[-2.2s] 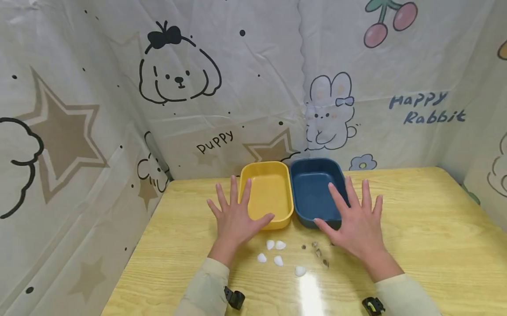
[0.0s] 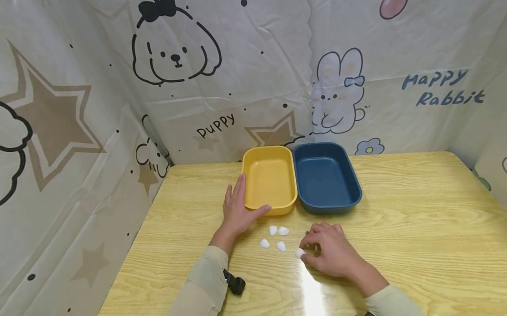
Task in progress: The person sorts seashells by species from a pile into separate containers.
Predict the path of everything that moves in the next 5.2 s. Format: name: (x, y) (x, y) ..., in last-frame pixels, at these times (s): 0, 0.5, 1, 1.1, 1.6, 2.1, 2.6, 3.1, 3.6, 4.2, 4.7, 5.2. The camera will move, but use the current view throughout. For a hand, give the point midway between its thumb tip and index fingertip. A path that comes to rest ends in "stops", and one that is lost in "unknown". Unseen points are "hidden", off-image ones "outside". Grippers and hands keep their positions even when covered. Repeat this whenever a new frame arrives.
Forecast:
white clam shell: (300, 253) (301, 253) (300, 252) (300, 252) (301, 253) (297, 247) (295, 233) (292, 218) (288, 206) (282, 193) (282, 181) (281, 174)
right hand: (299, 252) (299, 251) (298, 251) (298, 252) (298, 252) (295, 246) (292, 234) (289, 219) (286, 208) (280, 193) (281, 181) (280, 175)

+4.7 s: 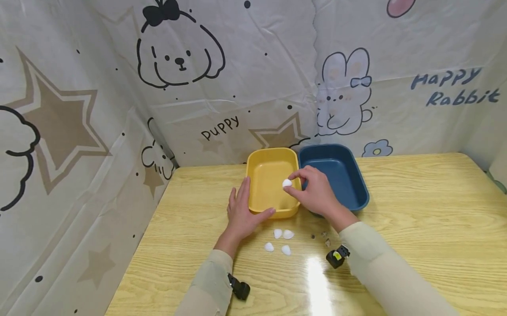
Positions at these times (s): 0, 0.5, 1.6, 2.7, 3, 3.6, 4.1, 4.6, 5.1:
white clam shell: (287, 183) (286, 176) (283, 173) (290, 195) stops
right hand: (286, 184) (284, 177) (282, 173) (286, 169) (288, 173) (288, 192) (285, 210) (283, 225) (286, 230)

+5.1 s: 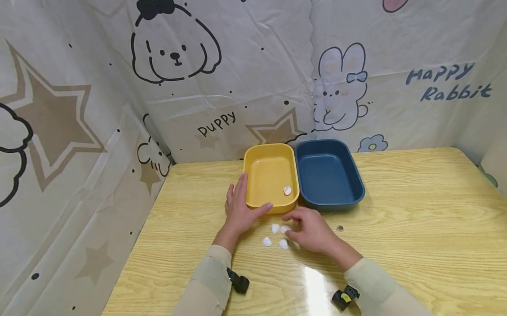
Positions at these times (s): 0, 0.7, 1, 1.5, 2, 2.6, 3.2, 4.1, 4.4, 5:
white clam shell: (285, 229) (285, 229) (287, 229) (288, 231) (288, 232) (288, 232) (287, 232) (282, 222) (281, 212) (282, 194)
right hand: (283, 225) (283, 228) (284, 228) (285, 230) (286, 230) (286, 231) (285, 230) (281, 222) (281, 213) (281, 194)

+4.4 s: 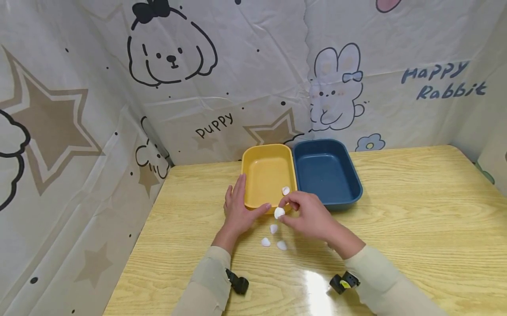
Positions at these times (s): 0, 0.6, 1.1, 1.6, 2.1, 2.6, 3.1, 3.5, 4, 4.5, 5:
white clam shell: (279, 212) (279, 194) (278, 181) (278, 172) (280, 168) (281, 167) (283, 167) (284, 179) stops
right hand: (278, 213) (279, 194) (278, 182) (277, 172) (280, 168) (281, 167) (282, 167) (283, 166) (282, 165) (279, 168) (279, 181)

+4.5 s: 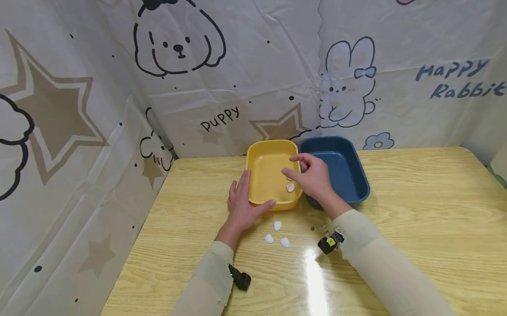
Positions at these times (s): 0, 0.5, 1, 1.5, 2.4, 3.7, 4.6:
right hand: (285, 165) (285, 178) (287, 196) (288, 215) (285, 231) (283, 243) (284, 241)

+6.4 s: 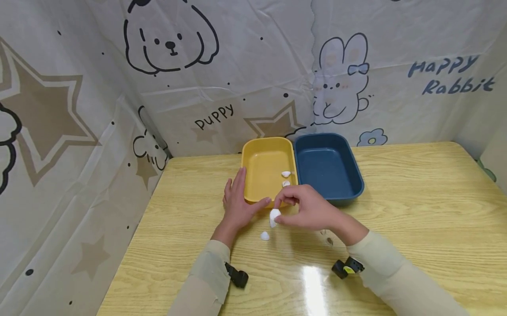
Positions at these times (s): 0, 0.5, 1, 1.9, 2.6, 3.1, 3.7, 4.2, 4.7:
white clam shell: (275, 214) (274, 194) (272, 174) (282, 149) (281, 151) (273, 161) stops
right hand: (275, 213) (275, 194) (273, 175) (284, 149) (283, 151) (285, 153) (284, 150) (279, 150) (277, 161)

